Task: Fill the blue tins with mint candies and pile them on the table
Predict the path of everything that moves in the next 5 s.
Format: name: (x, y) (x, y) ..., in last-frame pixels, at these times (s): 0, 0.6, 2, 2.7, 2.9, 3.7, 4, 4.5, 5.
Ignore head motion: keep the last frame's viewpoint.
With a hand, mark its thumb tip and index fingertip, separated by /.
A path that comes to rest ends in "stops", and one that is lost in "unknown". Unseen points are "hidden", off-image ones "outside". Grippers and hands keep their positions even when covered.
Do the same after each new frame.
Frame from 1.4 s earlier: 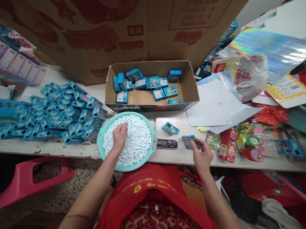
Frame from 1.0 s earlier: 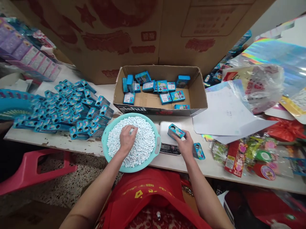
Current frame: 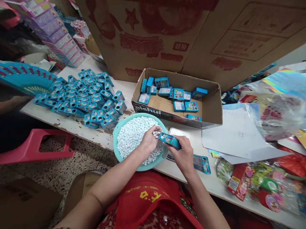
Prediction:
blue candy tin: (169, 141) (191, 142) (189, 140) (104, 131) stops
blue candy tin: (202, 164) (202, 164) (204, 164) (191, 147) (187, 146) (153, 144) (151, 143) (177, 144) (184, 140)
left hand: (157, 125)/(159, 126) (146, 120)/(148, 122) (183, 140)/(184, 139) (99, 135)/(97, 134) (106, 132)/(105, 130) (141, 120)/(141, 127) (142, 117)/(142, 127) (146, 126)/(144, 128) (153, 83)/(147, 79)
right hand: (167, 142)/(170, 136) (189, 142)/(195, 141) (203, 164)/(206, 165) (189, 149)/(196, 146) (185, 147)/(192, 143) (152, 148)/(155, 140) (149, 146)/(151, 139) (179, 146)/(182, 140) (185, 141)/(189, 138)

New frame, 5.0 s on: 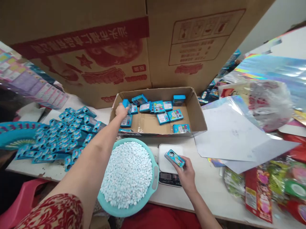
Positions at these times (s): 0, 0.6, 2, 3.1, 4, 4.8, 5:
blue candy tin: (126, 104) (149, 176) (132, 184) (133, 184) (136, 180) (136, 184) (132, 184)
left hand: (129, 106)/(124, 104) (129, 171)/(136, 162) (113, 162)/(114, 162) (118, 164)/(119, 173) (117, 154)/(120, 152) (120, 158)/(119, 162) (112, 161)/(113, 165)
right hand: (174, 162)/(178, 156) (151, 180)/(153, 166) (126, 189)/(130, 179) (128, 189)/(131, 182) (132, 189)/(138, 179) (133, 191)/(137, 183) (128, 189)/(131, 181)

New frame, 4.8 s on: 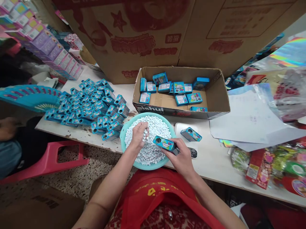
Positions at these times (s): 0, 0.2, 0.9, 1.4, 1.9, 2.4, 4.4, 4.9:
blue candy tin: (164, 144) (160, 144) (159, 141) (159, 140) (161, 139) (169, 141) (171, 141) (175, 147)
left hand: (149, 123)/(147, 127) (147, 122)/(146, 126) (147, 117)/(148, 125) (148, 117)/(148, 121) (150, 117)/(151, 119) (152, 121)/(153, 122) (142, 110)/(145, 118) (142, 119)/(143, 127)
right hand: (163, 148)/(167, 142) (158, 146)/(160, 141) (156, 144)/(159, 138) (157, 142)/(159, 136) (158, 143)/(163, 136) (166, 146)/(172, 138) (166, 144)/(169, 137) (174, 150)/(179, 143)

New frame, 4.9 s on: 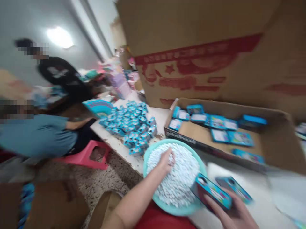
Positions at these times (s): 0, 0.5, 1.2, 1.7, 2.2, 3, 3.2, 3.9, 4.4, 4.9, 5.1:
blue candy tin: (235, 188) (235, 188) (235, 188) (235, 188) (235, 188) (235, 188) (235, 188) (235, 188) (235, 188) (245, 208) (231, 199)
blue candy tin: (212, 193) outside outside outside outside outside outside outside outside outside outside
left hand: (173, 144)/(172, 152) (234, 149)/(227, 160) (241, 150)/(234, 160) (219, 157)/(216, 159) (242, 186)/(238, 181) (252, 182)/(242, 177) (221, 159)/(214, 160) (189, 149)/(186, 155) (222, 173)/(225, 167) (248, 210)/(245, 195) (212, 164)/(220, 170)
right hand: (209, 196)/(218, 191) outside outside outside outside outside outside outside outside (253, 223)/(274, 219) (232, 205)/(237, 197)

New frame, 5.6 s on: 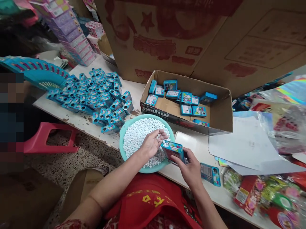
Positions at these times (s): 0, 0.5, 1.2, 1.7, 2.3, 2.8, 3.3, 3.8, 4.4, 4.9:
blue candy tin: (173, 150) (162, 144) (143, 142) (110, 126) (86, 115) stops
blue candy tin: (210, 174) (210, 174) (210, 174) (210, 174) (194, 149) (188, 145) (188, 145) (192, 144) (162, 144) (193, 149)
left hand: (160, 129)/(164, 131) (158, 136)/(160, 136) (139, 145)/(139, 134) unknown
right hand: (173, 154)/(177, 148) (161, 149)/(165, 143) (149, 149)/(154, 137) (216, 166)/(232, 169) (193, 149)/(198, 149) (208, 158)/(211, 158) (208, 155)/(201, 152) (188, 144)/(195, 142) (159, 145)/(164, 138) (191, 149)/(198, 147)

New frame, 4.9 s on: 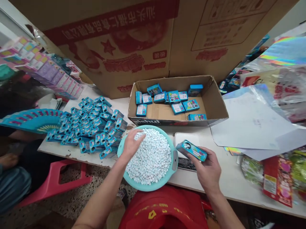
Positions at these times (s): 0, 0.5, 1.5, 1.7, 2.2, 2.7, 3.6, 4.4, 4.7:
blue candy tin: (192, 151) (192, 144) (192, 144) (192, 144) (196, 150) (165, 161) (108, 159) (80, 153) (74, 152)
blue candy tin: (142, 111) (143, 109) (154, 103) (151, 128) (148, 140) (144, 141) (144, 141) (145, 142) (143, 139)
left hand: (145, 131)/(143, 130) (153, 111)/(144, 104) (150, 104)/(145, 104) (146, 125)/(140, 125) (145, 136)/(144, 136) (147, 143)/(151, 146) (115, 162)/(110, 151) unknown
right hand: (188, 152)/(196, 147) (200, 153)/(212, 147) (219, 175)/(224, 171) (201, 165)/(209, 159) (193, 153)/(198, 145) (163, 164)/(163, 153) (137, 158)/(142, 140) (145, 140)/(147, 134) (141, 146)/(146, 132)

